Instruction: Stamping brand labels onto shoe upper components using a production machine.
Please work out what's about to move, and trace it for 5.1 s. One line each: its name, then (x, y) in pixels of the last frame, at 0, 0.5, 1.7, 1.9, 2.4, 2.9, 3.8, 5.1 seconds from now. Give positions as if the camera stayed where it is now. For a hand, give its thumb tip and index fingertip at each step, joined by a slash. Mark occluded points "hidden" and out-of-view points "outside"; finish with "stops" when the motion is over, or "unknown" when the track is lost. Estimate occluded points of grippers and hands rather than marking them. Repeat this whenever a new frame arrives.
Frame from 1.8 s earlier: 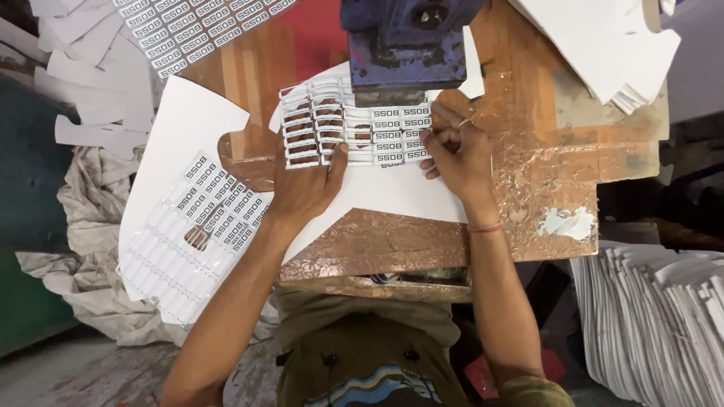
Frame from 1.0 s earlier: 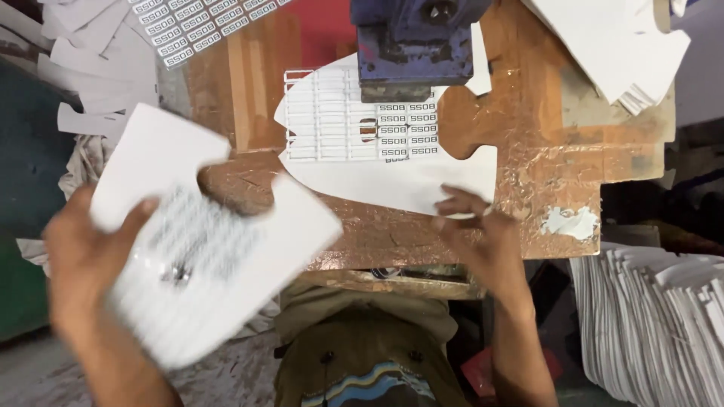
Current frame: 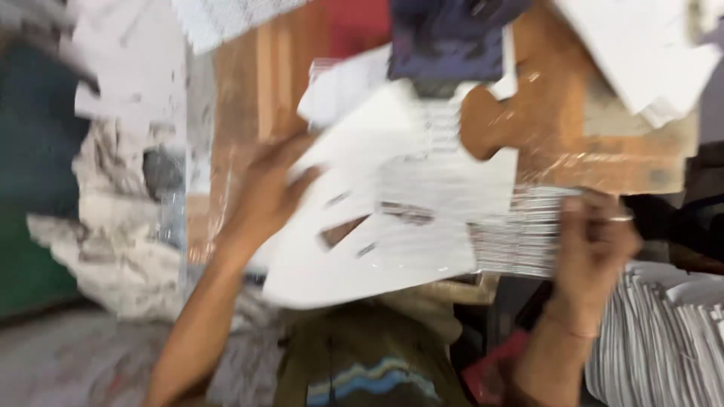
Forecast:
white shoe upper piece: (368, 209) outside hidden hidden hidden hidden hidden hidden
white shoe upper piece: (639, 45) (639, 45) (400, 187) (399, 204) (404, 140) (396, 144) stops
clear BOSS label sheet: (526, 232) (538, 190) (565, 215) (565, 215) (565, 215) (569, 218) (375, 107) (376, 118)
left hand: (300, 172)/(294, 151) (296, 97)/(277, 64) (351, 152)/(351, 101) (385, 203)/(367, 124) (388, 125)/(363, 58) (387, 169)/(381, 121) (383, 186)/(373, 142) (374, 167)/(367, 128)
right hand: (558, 202)/(556, 212) (590, 201)/(604, 189) (438, 290)/(426, 244) (449, 226)/(460, 190) (446, 136)/(469, 97) (608, 235)/(617, 240) (442, 133)/(448, 99) (443, 139)/(453, 102)

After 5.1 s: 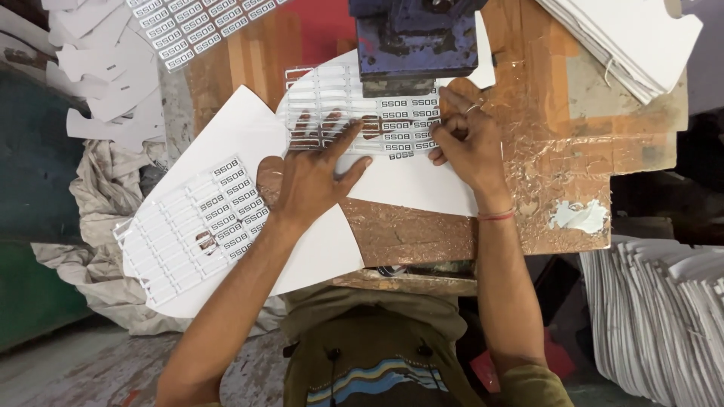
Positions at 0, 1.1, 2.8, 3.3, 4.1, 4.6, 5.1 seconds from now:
white shoe upper piece: (232, 215) (365, 209) hidden hidden hidden hidden hidden
white shoe upper piece: (385, 141) (385, 141) (283, 173) (227, 209) stops
white shoe upper piece: (628, 34) (628, 34) outside (670, 111) (391, 131) stops
clear BOSS label sheet: (364, 113) (339, 91) (245, 174) (194, 228) stops
clear BOSS label sheet: (192, 232) (336, 219) (548, 214) (548, 214) (548, 214) (573, 171) (539, 157)
left hand: (367, 163)/(357, 124) (361, 192)/(360, 173) (270, 180)/(231, 134) (285, 176)/(283, 117) (370, 114)/(331, 47) (377, 145)/(360, 94) (380, 159)/(374, 109)
right hand: (435, 129)/(444, 90) (387, 182)/(386, 162) (588, 44)/(637, 3) (658, 160)/(659, 107) (431, 135)/(453, 83) (580, 193)/(637, 186) (553, 183)/(586, 142)

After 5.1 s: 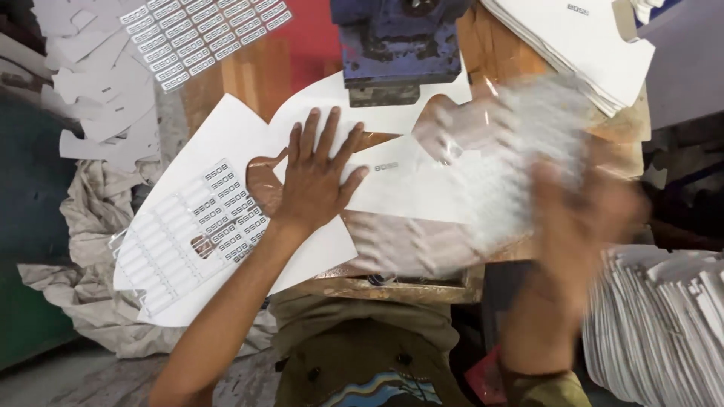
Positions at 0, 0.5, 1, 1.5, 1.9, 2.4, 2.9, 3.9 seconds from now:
white shoe upper piece: (221, 220) (221, 220) (221, 220) (221, 220) (221, 220) (356, 224) (362, 204) hidden
white shoe upper piece: (373, 149) (373, 149) (373, 149) (373, 149) (373, 149) (373, 149) (373, 149) (322, 135)
clear BOSS label sheet: (190, 240) (190, 240) (190, 240) (190, 240) (190, 240) (337, 243) (364, 262) (531, 213)
clear BOSS label sheet: (509, 164) (351, 126) (349, 121) (350, 120) (326, 116) (326, 116) (326, 116) (288, 114)
left hand: (365, 171)/(358, 125) (367, 190)/(361, 159) (365, 173)/(345, 130) (362, 177)/(345, 131) (241, 188)/(219, 129) (336, 231)/(350, 204) (337, 189)/(337, 170) (313, 161)/(278, 113)
right hand: (525, 187)/(552, 149) (408, 136)/(423, 97) (408, 134)/(423, 97) (407, 134)/(419, 108) (434, 188)/(441, 160) (381, 214)/(382, 191) (429, 275)/(426, 265) (572, 92)/(640, 33)

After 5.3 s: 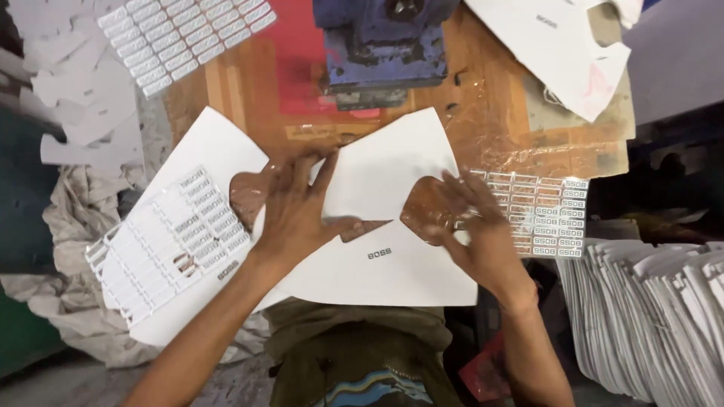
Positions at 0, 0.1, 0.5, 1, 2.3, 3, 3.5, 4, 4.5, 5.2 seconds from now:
white shoe upper piece: (209, 237) (209, 237) (209, 237) (209, 237) (209, 237) (209, 237) (209, 237) (230, 281) (355, 204) outside
white shoe upper piece: (368, 220) (376, 207) (365, 146) (359, 149) stops
clear BOSS label sheet: (526, 213) (526, 213) (526, 213) (533, 222) (333, 116) (332, 115) (337, 110) (315, 115) stops
clear BOSS label sheet: (170, 249) (170, 249) (170, 249) (170, 249) (170, 249) (170, 249) (170, 249) (203, 313) (307, 243) (476, 159)
left hand: (358, 226)/(328, 150) (358, 206)/(329, 128) (348, 133)/(315, 67) (357, 174)/(339, 126) (348, 171)/(334, 125) (349, 173)/(333, 126) (333, 181)/(327, 127) (205, 291)/(193, 243) (339, 163)/(339, 175) (116, 201)/(126, 181)
right hand: (427, 234)/(438, 198) (408, 215)/(419, 165) (403, 151)/(425, 101) (555, 221)/(602, 215) (401, 123)/(409, 90) (399, 126)/(405, 92) (407, 136)/(416, 118) (371, 304)/(369, 250) (367, 245)/(370, 241) (526, 182)/(535, 170)

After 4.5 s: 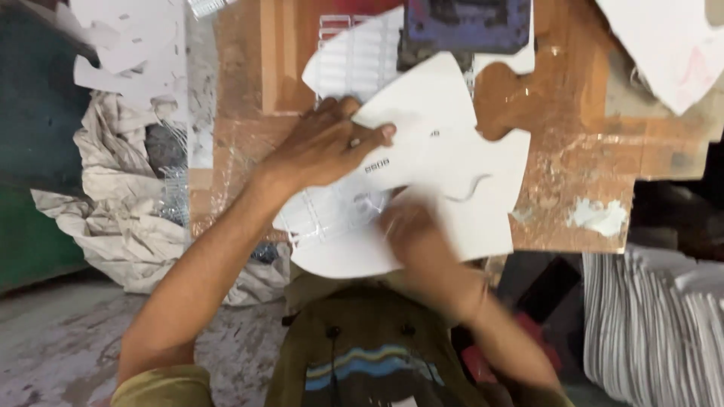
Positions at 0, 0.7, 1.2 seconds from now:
white shoe upper piece: (396, 181) (5, 30) hidden
white shoe upper piece: (385, 62) (385, 62) (385, 112)
clear BOSS label sheet: (368, 62) (368, 62) (344, 73)
clear BOSS label sheet: (345, 215) (536, 149) (586, 204)
left hand: (388, 134)/(381, 148) (154, 146)/(165, 128) (365, 107)/(344, 50)
right hand: (401, 225)/(404, 221) (581, 181)/(595, 169) unknown

